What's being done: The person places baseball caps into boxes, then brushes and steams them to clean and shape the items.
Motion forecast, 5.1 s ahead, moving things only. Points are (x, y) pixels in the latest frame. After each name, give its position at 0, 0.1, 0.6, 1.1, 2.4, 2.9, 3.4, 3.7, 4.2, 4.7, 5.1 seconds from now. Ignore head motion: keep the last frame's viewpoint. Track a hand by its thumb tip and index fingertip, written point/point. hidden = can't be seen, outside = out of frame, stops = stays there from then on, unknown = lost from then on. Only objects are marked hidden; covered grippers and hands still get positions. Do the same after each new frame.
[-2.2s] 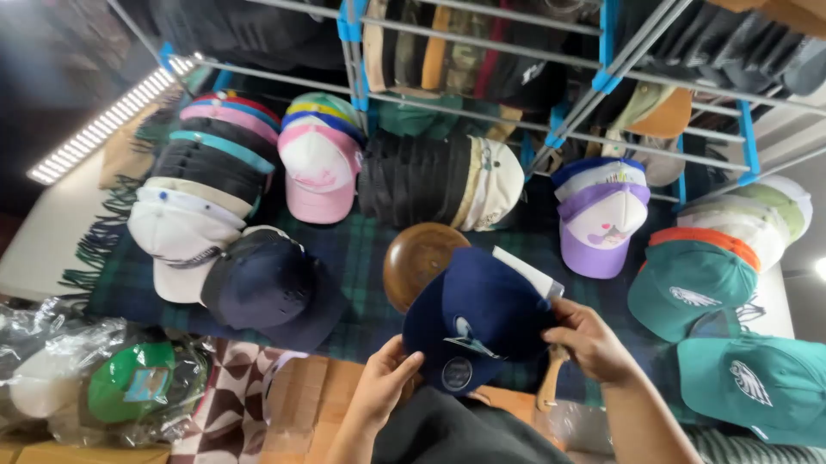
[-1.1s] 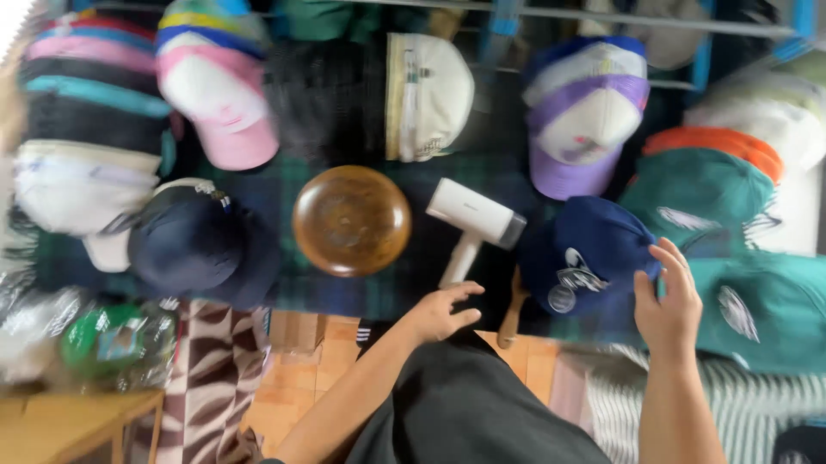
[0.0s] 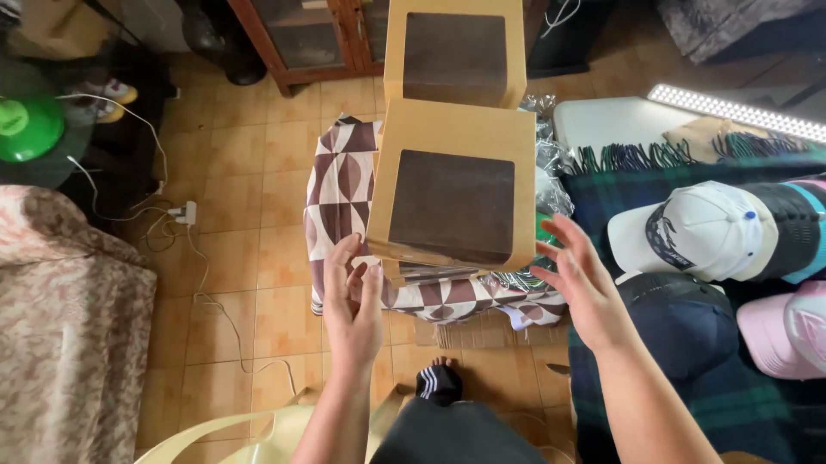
brown cardboard box with clear window: (454, 54) (454, 54) (454, 54) outside outside outside outside outside outside outside outside
left hand: (373, 269)/(358, 241) (372, 259)/(356, 228) (365, 86)/(361, 86) outside outside outside outside outside outside outside outside
right hand: (564, 252)/(555, 218) (567, 227)/(554, 205) (553, 88)/(543, 87) outside outside outside outside outside outside outside outside

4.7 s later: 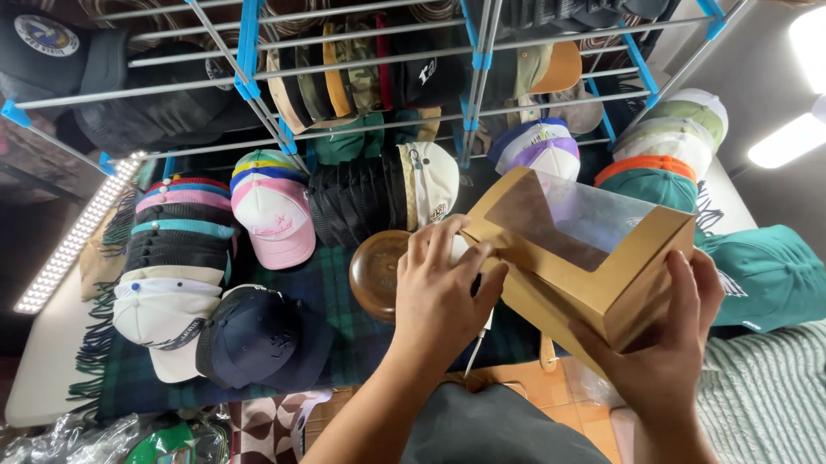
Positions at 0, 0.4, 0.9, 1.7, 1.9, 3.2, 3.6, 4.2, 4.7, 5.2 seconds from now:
brown cardboard box with clear window: (574, 260) (577, 270) (575, 260) (568, 278) (570, 280) (551, 278) (555, 280) (553, 297) (556, 289) (556, 287)
left hand: (504, 267)/(488, 246) (493, 242)/(496, 237) (519, 278)/(513, 242) (527, 273)/(520, 264) (527, 265)/(517, 269) (519, 257)/(513, 244) (516, 252)/(510, 253) (538, 279)/(514, 272) (543, 275)/(525, 250) (535, 263)/(519, 258)
right hand: (572, 331)/(673, 255) (606, 315)/(678, 235) (583, 322)/(681, 258) (584, 338)/(672, 259) (588, 336)/(677, 262) (588, 306)/(643, 228) (585, 307)/(649, 235) (591, 318)/(642, 247) (589, 308)/(644, 247) (583, 314)/(645, 248)

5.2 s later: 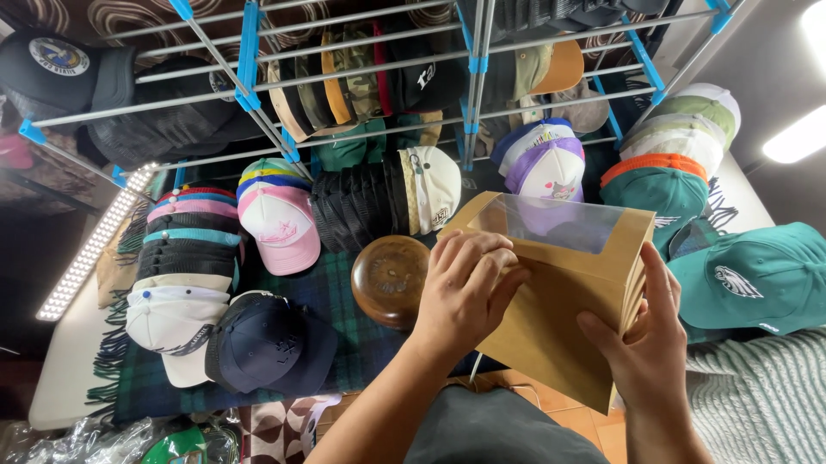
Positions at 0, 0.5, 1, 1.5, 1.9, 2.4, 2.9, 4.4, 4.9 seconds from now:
brown cardboard box with clear window: (552, 290) (550, 284) (548, 284) (549, 287) (551, 289) (562, 293) (560, 298) (603, 330) (576, 328)
left hand: (527, 268)/(511, 263) (535, 266)/(513, 253) (525, 261)/(509, 259) (535, 262)/(509, 260) (542, 269)/(518, 256) (573, 289)/(530, 265) (564, 290)/(526, 266) (580, 326)/(575, 318) (572, 332)/(558, 333)
right hand: (583, 318)/(647, 249) (585, 311)/(649, 239) (587, 308)/(647, 240) (582, 311)/(647, 247) (583, 315)/(647, 253) (599, 319)/(662, 262) (589, 324)/(656, 266) (609, 382)/(689, 346) (570, 405)/(664, 364)

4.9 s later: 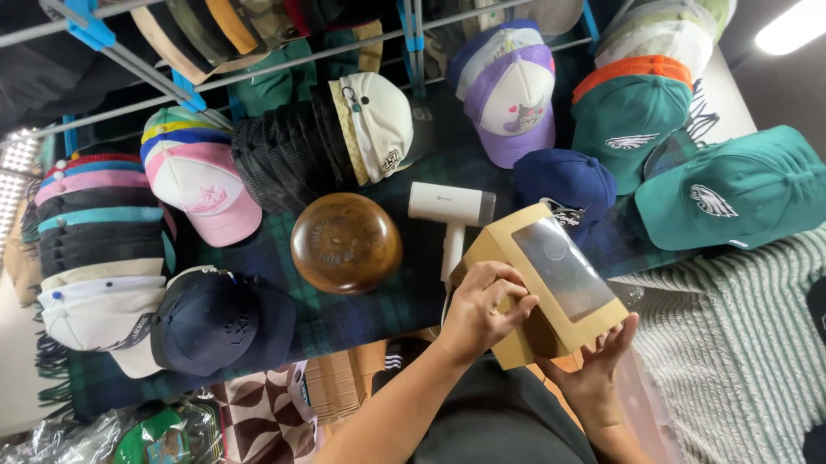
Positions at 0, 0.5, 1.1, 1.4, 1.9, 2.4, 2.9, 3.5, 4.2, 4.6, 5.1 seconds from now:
navy baseball cap with Y logo: (564, 191) (564, 191) (564, 191) (564, 191) (564, 191) (564, 191) (564, 191) (564, 191) (564, 191) (564, 191) (633, 175)
brown cardboard box with clear window: (542, 286) (539, 267) (528, 257) (529, 252) (537, 267) (547, 269) (557, 252) (528, 266) (529, 284) (540, 292) (543, 288)
left hand: (537, 298)/(522, 299) (511, 286)/(495, 261) (507, 300)/(498, 289) (516, 287)/(503, 283) (504, 304)/(496, 291) (507, 258)/(508, 252) (528, 217)/(546, 205) (462, 266)/(467, 252) (450, 287)/(450, 277) (472, 295)/(467, 300) (483, 295)/(488, 288)
right hand: (538, 360)/(635, 316) (527, 327)/(579, 283) (531, 318)/(548, 250) (526, 301)/(545, 247) (539, 268)/(542, 209) (614, 263)/(610, 236) (598, 289)/(617, 254) (582, 260)/(579, 226) (616, 231)/(603, 218) (596, 225)/(611, 226) (653, 214)/(663, 214)

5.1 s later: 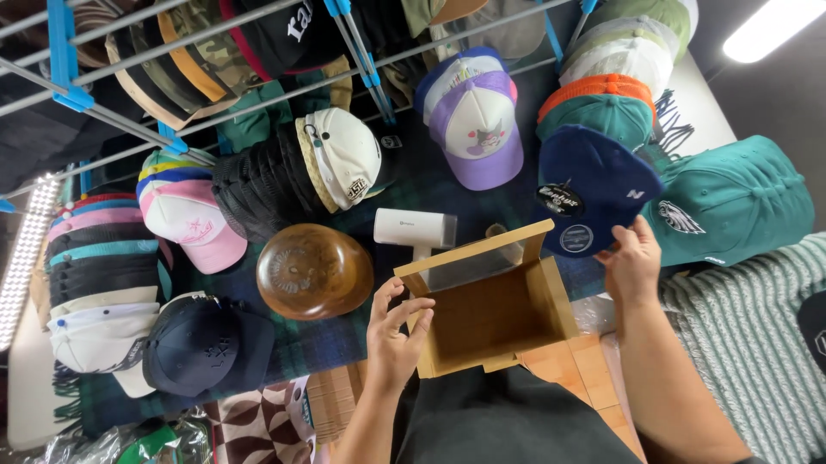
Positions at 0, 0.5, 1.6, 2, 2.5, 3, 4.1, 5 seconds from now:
navy baseball cap with Y logo: (591, 191) (704, 328) (547, 400) (509, 354) (490, 335) (477, 317) (486, 337) (487, 316)
brown cardboard box with clear window: (490, 307) (477, 312) (468, 299) (468, 299) (468, 299) (481, 285) (498, 311) (469, 313)
left hand: (430, 315)/(433, 308) (403, 308)/(403, 291) (452, 407)/(467, 390) (454, 357)/(474, 320) (412, 305)/(423, 295) (433, 325)/(434, 311) (439, 331)/(439, 305) (431, 315)/(439, 279)
right hand: (614, 229)/(622, 228) (747, 312)/(757, 283) (618, 360)/(602, 372) (587, 421)/(566, 357) (572, 367)/(536, 358) (566, 349)/(518, 346) (509, 295)/(504, 274) (535, 291)/(544, 281)

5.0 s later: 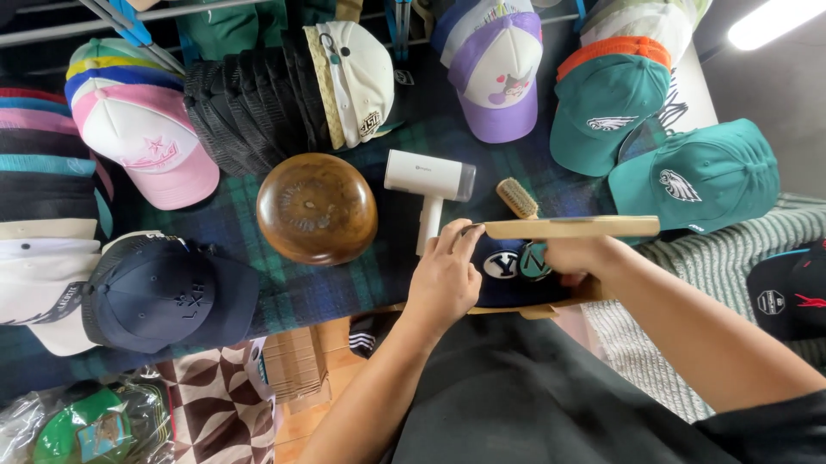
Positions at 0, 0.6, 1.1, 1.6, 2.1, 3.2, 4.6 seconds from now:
navy baseball cap with Y logo: (510, 273) (547, 265) (547, 265) (547, 265) (547, 245) (544, 231) (537, 247)
brown cardboard box with clear window: (529, 264) (556, 259) (545, 249) (565, 260) (559, 246) (552, 230) (547, 247)
left hand: (466, 267)/(480, 231) (478, 259)/(473, 234) (476, 246)/(482, 221) (469, 240)/(470, 220) (512, 304)/(519, 264) (497, 272)/(495, 255) (490, 292)/(484, 286)
right hand: (546, 252)/(550, 243) (633, 271)/(619, 261) (580, 263)/(576, 236) (666, 258)/(679, 219) (581, 281)/(582, 259) (591, 255)/(596, 239) (540, 291)/(543, 289)

